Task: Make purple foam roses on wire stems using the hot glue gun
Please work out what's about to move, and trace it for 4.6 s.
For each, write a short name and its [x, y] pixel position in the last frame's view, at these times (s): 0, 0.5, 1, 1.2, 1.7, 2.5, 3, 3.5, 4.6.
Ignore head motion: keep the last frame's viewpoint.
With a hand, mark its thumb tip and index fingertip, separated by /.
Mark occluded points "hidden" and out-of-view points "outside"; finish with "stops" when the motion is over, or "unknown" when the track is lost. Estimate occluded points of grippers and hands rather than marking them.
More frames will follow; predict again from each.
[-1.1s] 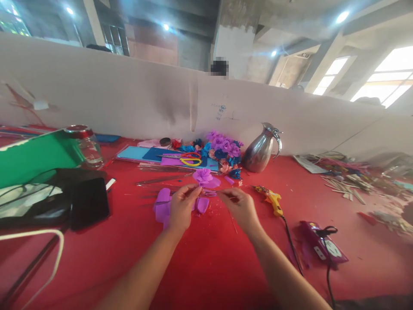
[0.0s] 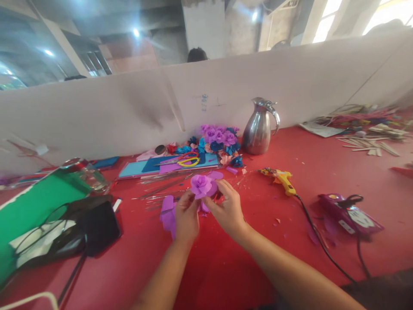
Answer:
purple foam rose: [202, 186] [199, 191] [203, 183] [196, 181] [202, 183] [204, 189] [201, 197] [196, 194] hidden
left hand: [205, 196]/[202, 191] [204, 196]/[200, 194] [203, 195]/[201, 193] [201, 191]/[197, 190] [200, 195]/[199, 193] [203, 196]/[203, 190] [201, 203]/[200, 201] [204, 200]/[201, 196] unknown
right hand: [207, 196]/[208, 195] [205, 199]/[205, 199] [203, 195]/[209, 192] [205, 192]/[206, 192] [203, 195]/[204, 196] [205, 197]/[204, 197] [204, 202]/[198, 202] [211, 196]/[207, 196] [235, 171]/[234, 181]

